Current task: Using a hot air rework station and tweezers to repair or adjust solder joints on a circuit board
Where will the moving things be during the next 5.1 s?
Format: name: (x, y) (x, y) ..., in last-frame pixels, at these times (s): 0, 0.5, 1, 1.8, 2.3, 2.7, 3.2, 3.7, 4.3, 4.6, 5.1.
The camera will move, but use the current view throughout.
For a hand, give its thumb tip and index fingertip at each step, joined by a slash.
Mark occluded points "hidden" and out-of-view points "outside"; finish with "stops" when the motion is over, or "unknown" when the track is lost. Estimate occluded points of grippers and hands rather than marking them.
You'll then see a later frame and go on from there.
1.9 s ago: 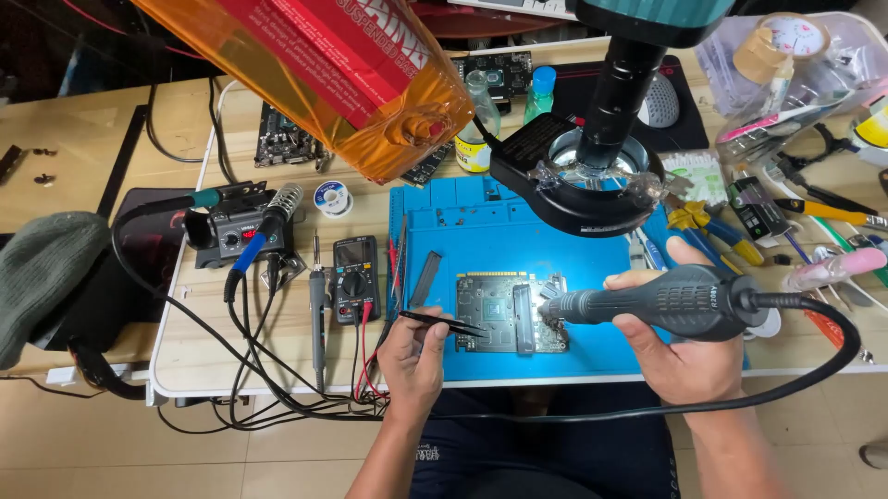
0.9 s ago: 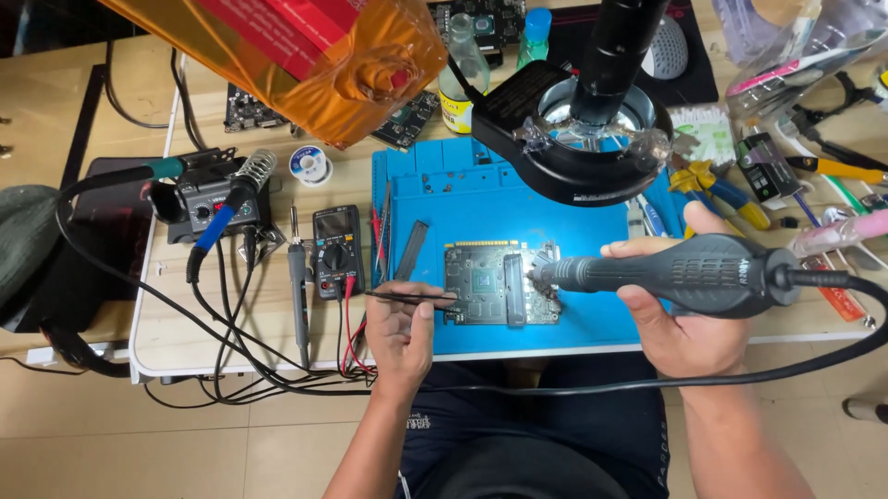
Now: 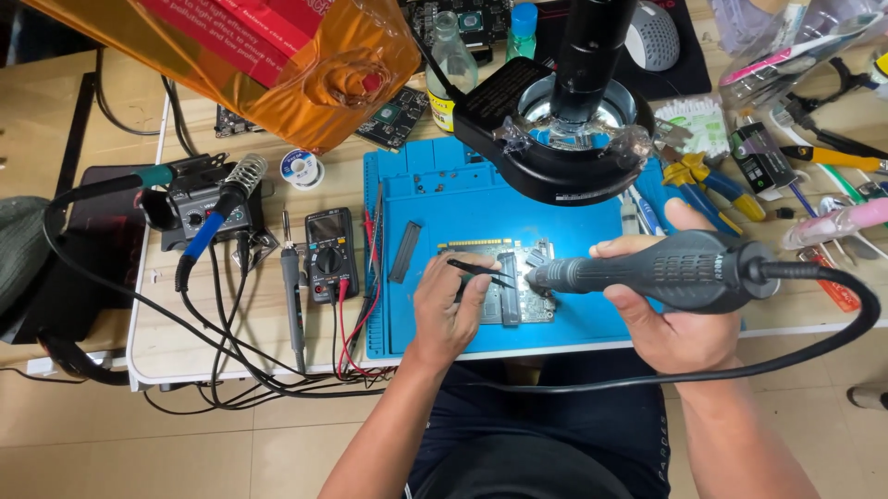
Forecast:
right hand: (616, 292)/(670, 207) (609, 288)/(625, 242) (614, 285)/(609, 260) (611, 290)/(602, 264) (610, 287)/(602, 261) (606, 289)/(597, 261) stops

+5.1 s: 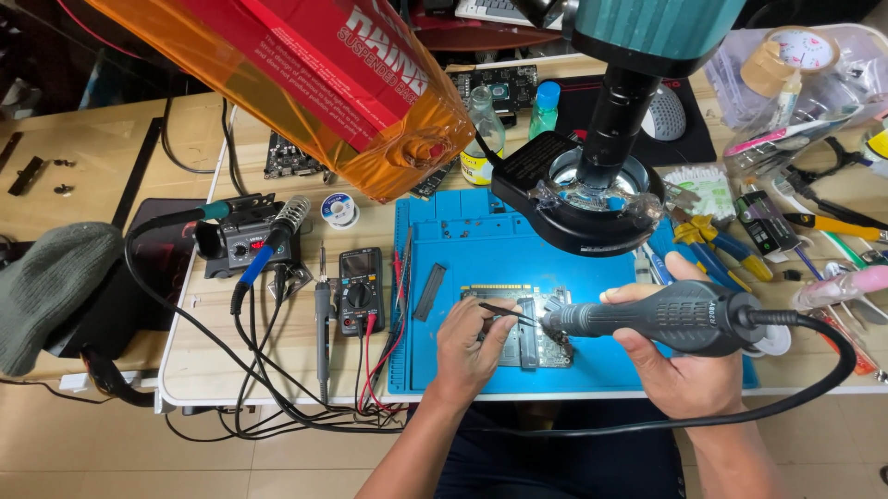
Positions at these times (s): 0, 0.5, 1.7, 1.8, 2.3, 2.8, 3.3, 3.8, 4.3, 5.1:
right hand: (621, 329)/(612, 304) (622, 331)/(614, 305) (625, 328)/(667, 259) (631, 325)/(685, 252) (629, 323)/(685, 250) (626, 329)/(677, 254) (627, 327)/(675, 252) (632, 326)/(680, 252) (630, 330)/(625, 300) (630, 328)/(633, 291)

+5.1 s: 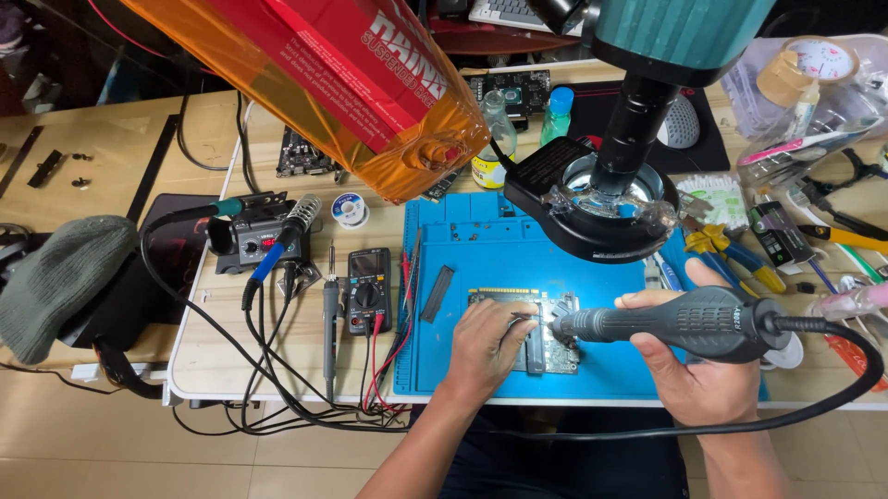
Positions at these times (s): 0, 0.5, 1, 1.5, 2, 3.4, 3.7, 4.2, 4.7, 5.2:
right hand: (640, 334)/(643, 297) (641, 338)/(676, 272) (641, 337)/(674, 273) (641, 340)/(676, 269) (642, 337)/(677, 269) (633, 335)/(659, 273) (632, 331)/(634, 296) (628, 330)/(622, 304) (619, 323)/(662, 245) (622, 318)/(669, 243)

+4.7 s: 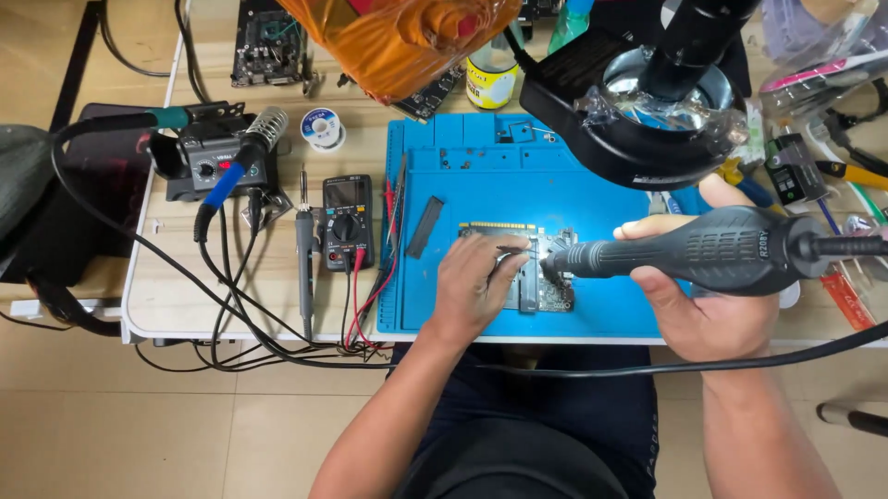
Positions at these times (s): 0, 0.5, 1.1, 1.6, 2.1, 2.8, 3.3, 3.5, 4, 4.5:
right hand: (638, 269)/(699, 180) (642, 264)/(707, 178) (637, 270)/(685, 187) (636, 274)/(690, 185) (632, 272)/(637, 232) (636, 276)/(648, 229) (639, 277)/(663, 221) (639, 276)/(664, 217) (638, 276)/(666, 217) (642, 272)/(633, 245)

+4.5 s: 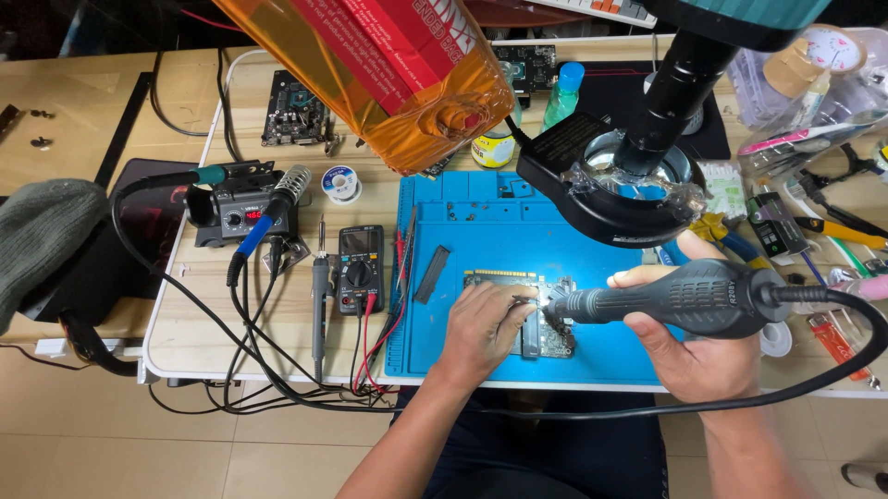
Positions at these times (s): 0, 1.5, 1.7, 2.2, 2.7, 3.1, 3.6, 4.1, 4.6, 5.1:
black tweezers: (524, 299) (505, 291) (505, 292) (507, 293) (508, 293) (508, 292) (509, 293) (515, 295) stops
left hand: (535, 306)/(535, 293) (520, 301)/(517, 286) (520, 302)/(518, 286) (522, 303)/(519, 286) (522, 303)/(520, 286) (523, 302)/(519, 285) (523, 302)/(521, 287) (528, 305)/(527, 289) stops
right hand: (632, 313)/(624, 289) (626, 306)/(622, 282) (626, 313)/(672, 237) (625, 310)/(651, 246) (625, 309)/(633, 271) (626, 313)/(632, 267) (627, 310)/(675, 234) (628, 315)/(629, 274) (629, 316)/(625, 285) (627, 317)/(623, 288)

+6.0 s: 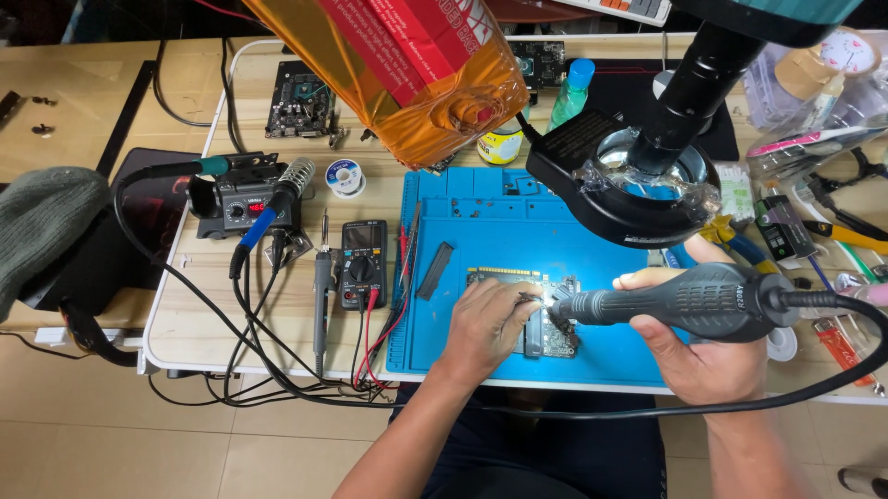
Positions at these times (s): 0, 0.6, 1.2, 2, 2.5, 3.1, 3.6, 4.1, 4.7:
dark gray hot air gun: (679, 304) (680, 304) (691, 291) stops
black tweezers: (527, 299) (530, 299) (511, 286) stops
left hand: (540, 304)/(540, 290) (541, 306)/(542, 290) (522, 295)/(515, 299) (512, 291)/(516, 279) stops
right hand: (638, 317)/(634, 287) (638, 316)/(639, 282) (647, 303)/(702, 230) (640, 299)/(643, 274) (640, 298)/(637, 277) (640, 300)/(639, 281) (639, 300)/(639, 279) (637, 301)/(639, 279) (638, 304)/(650, 267)

